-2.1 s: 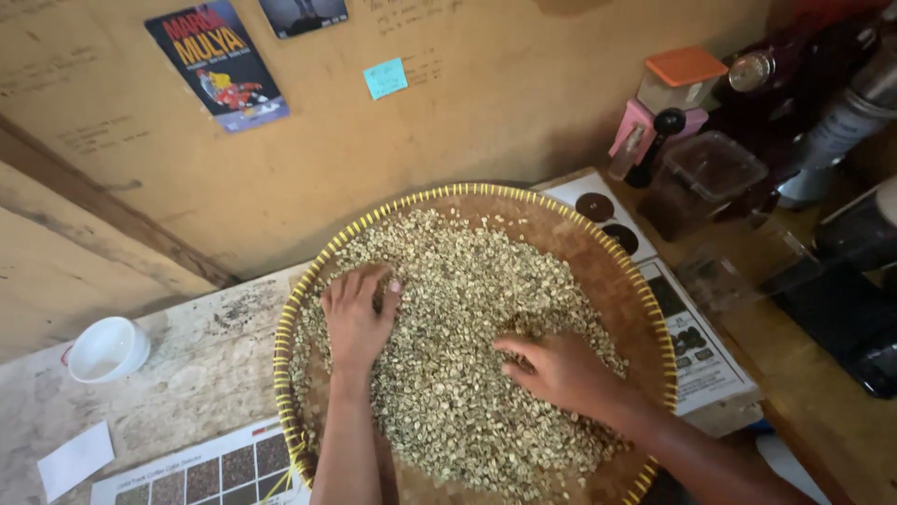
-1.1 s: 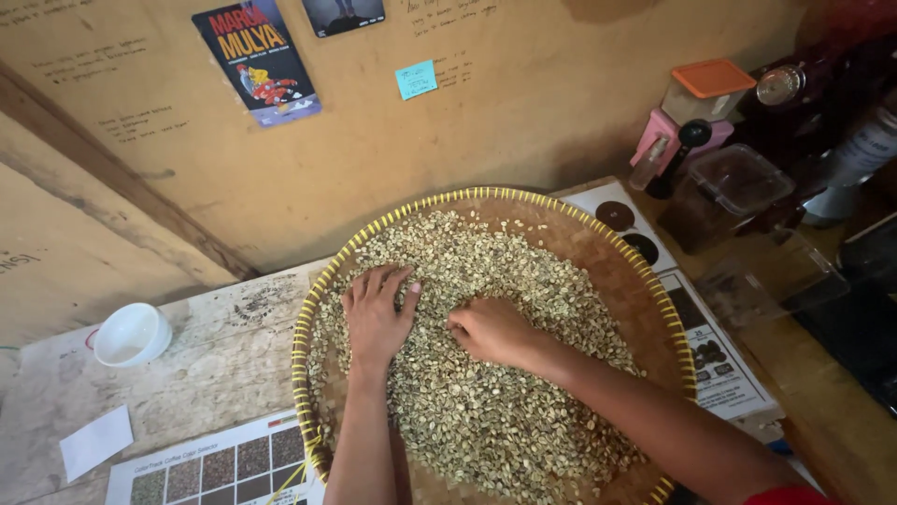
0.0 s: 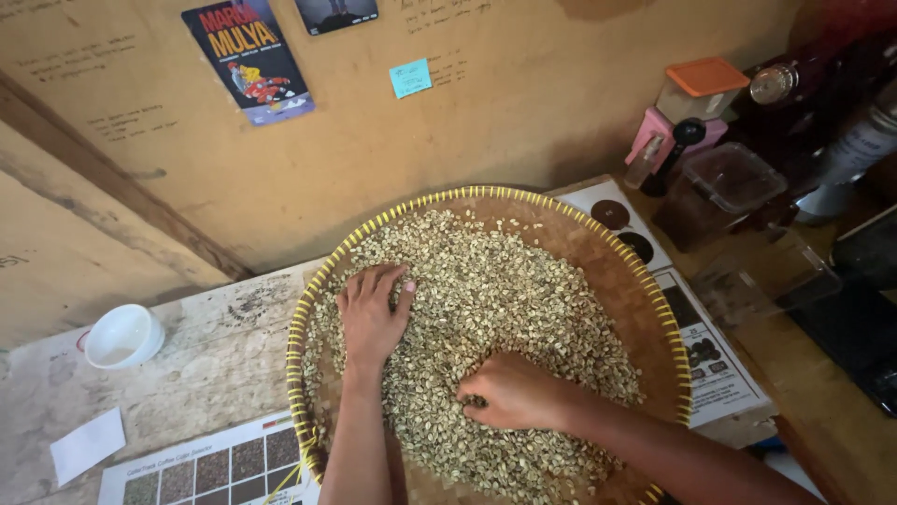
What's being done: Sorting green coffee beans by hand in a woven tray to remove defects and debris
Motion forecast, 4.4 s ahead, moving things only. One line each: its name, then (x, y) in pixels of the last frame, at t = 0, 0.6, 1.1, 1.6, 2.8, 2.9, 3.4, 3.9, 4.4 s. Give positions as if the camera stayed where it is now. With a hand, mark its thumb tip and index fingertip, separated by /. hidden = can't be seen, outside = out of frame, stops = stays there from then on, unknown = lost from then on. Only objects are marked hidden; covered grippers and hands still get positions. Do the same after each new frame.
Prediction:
right hand: (466, 411)/(458, 408) (475, 382)/(465, 384) (468, 404)/(477, 414) (463, 400)/(461, 404) (474, 443)/(478, 455) (477, 460)/(475, 469) (478, 484)/(482, 474) (491, 472)/(474, 460) (494, 447)/(483, 451)

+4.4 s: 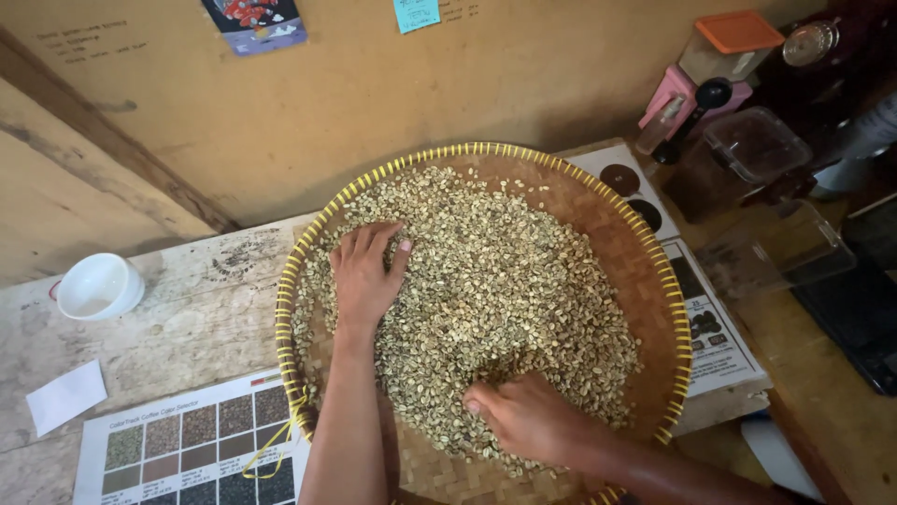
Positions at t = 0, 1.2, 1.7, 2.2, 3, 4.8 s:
right hand: (491, 411)/(479, 415) (467, 436)/(474, 434) (470, 428)/(475, 439) (735, 246)/(721, 251) (535, 492)/(494, 447) unknown

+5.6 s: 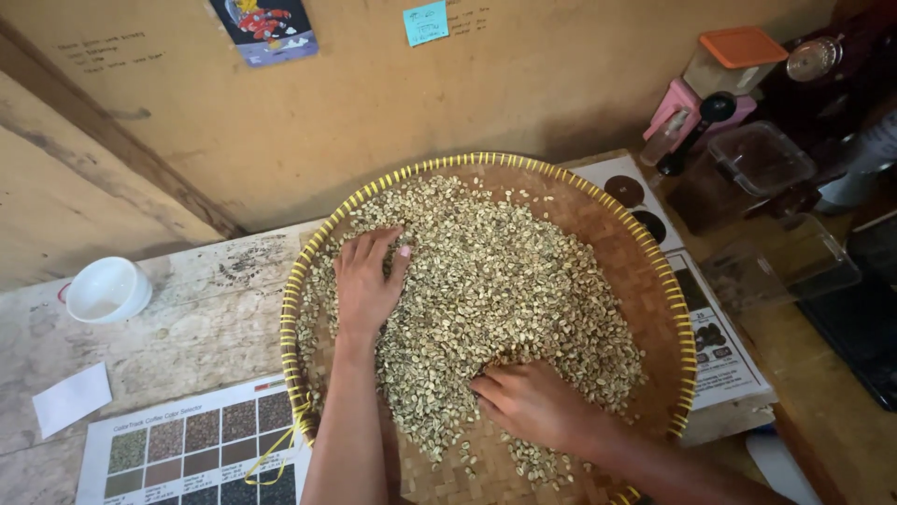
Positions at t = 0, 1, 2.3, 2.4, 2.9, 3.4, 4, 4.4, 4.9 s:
pile of green coffee beans: (481, 317) (481, 317) (481, 317) (481, 317) (481, 317) (479, 313) (475, 316) (472, 320) (470, 336)
left hand: (406, 250)/(400, 229) (406, 249)/(399, 227) (410, 248)/(409, 227) (408, 250)/(406, 227) (398, 250)/(398, 229) (397, 250)/(391, 230) (474, 273)/(485, 253) (385, 240)/(388, 229) (393, 249)/(380, 228)
right hand: (481, 396)/(473, 389) (479, 397)/(467, 394) (662, 326)/(645, 332) (744, 266)/(719, 277) (704, 307)/(684, 284) (481, 384)/(446, 356) (512, 278)/(498, 250) (477, 233)/(473, 205) (444, 299)/(431, 303)

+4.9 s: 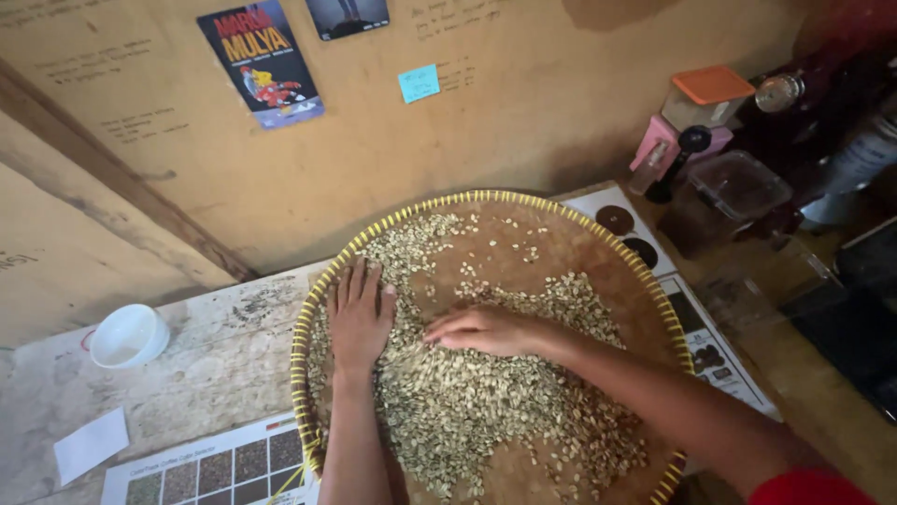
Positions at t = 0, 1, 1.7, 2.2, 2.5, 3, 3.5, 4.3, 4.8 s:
left hand: (392, 287)/(379, 268) (397, 287)/(409, 277) (394, 285)/(404, 269) stops
right hand: (441, 334)/(430, 338) (511, 422)/(502, 419) (500, 406)/(494, 403) (496, 405)/(498, 407) (533, 400)/(531, 396) (489, 417)/(483, 413) (488, 413)/(489, 414) (509, 373)/(511, 396) (669, 285)/(671, 290)

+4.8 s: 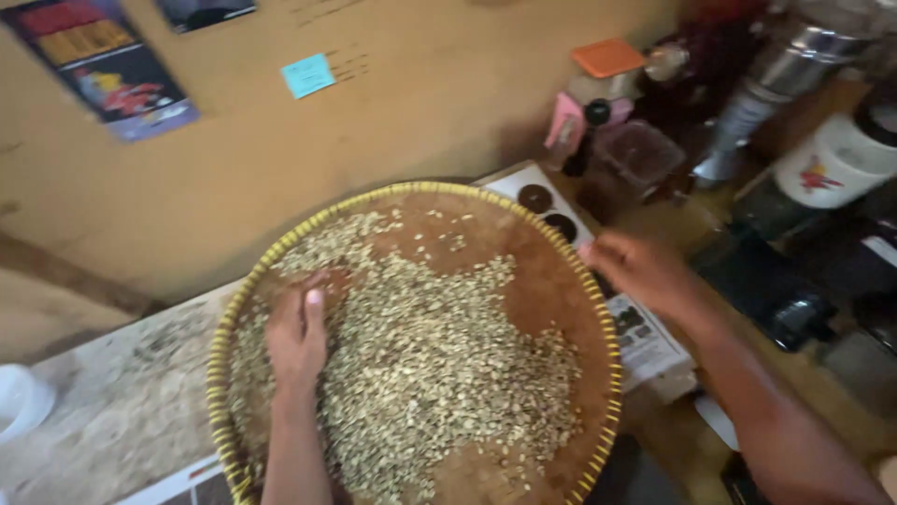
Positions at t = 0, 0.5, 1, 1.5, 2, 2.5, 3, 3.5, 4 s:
right hand: (587, 256)/(590, 261) (657, 204)/(662, 211) (403, 371)/(404, 372) (377, 365)/(376, 364) (398, 333)/(397, 338) (393, 342)/(391, 350) (462, 431)/(437, 428) (442, 401)/(422, 391) (427, 433)/(420, 420)

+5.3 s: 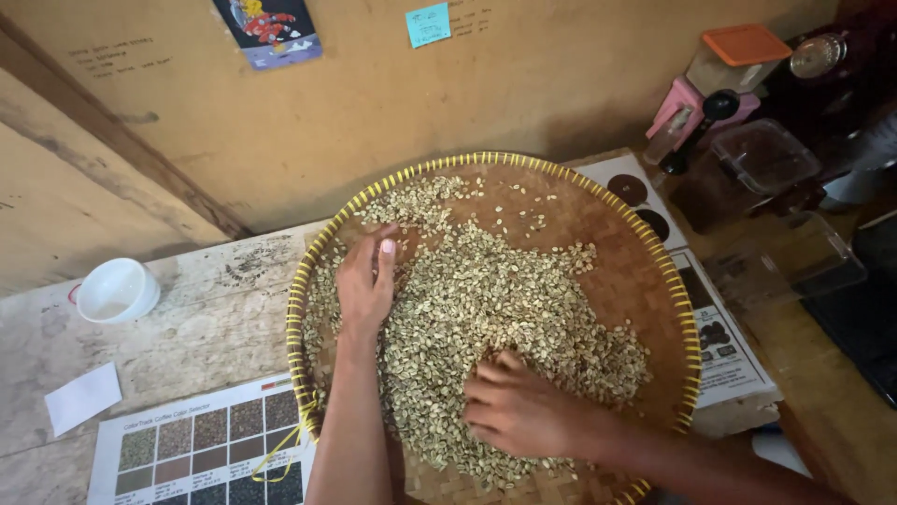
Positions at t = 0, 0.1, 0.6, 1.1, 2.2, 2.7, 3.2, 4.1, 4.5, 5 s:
pile of green coffee beans: (476, 341) (476, 342) (477, 344) (482, 345) (488, 359) (487, 362) (493, 363) (500, 352) (496, 350) (500, 343)
left hand: (385, 248)/(394, 228) (386, 247)/(394, 228) (387, 246)/(396, 228) (430, 260)/(415, 236) (349, 244)/(365, 226) (334, 245)/(354, 225) (329, 246)/(349, 223) (336, 251)/(351, 229) (345, 251)/(356, 229) (351, 248)/(360, 229)
right hand: (471, 425)/(470, 418) (473, 420)/(473, 413) (496, 351)/(485, 352) (505, 313)/(487, 298) (389, 303)/(371, 271) (442, 280)/(425, 258) (348, 316)/(338, 283) outside/(437, 482) (485, 392)/(466, 361) (446, 484)/(417, 465)

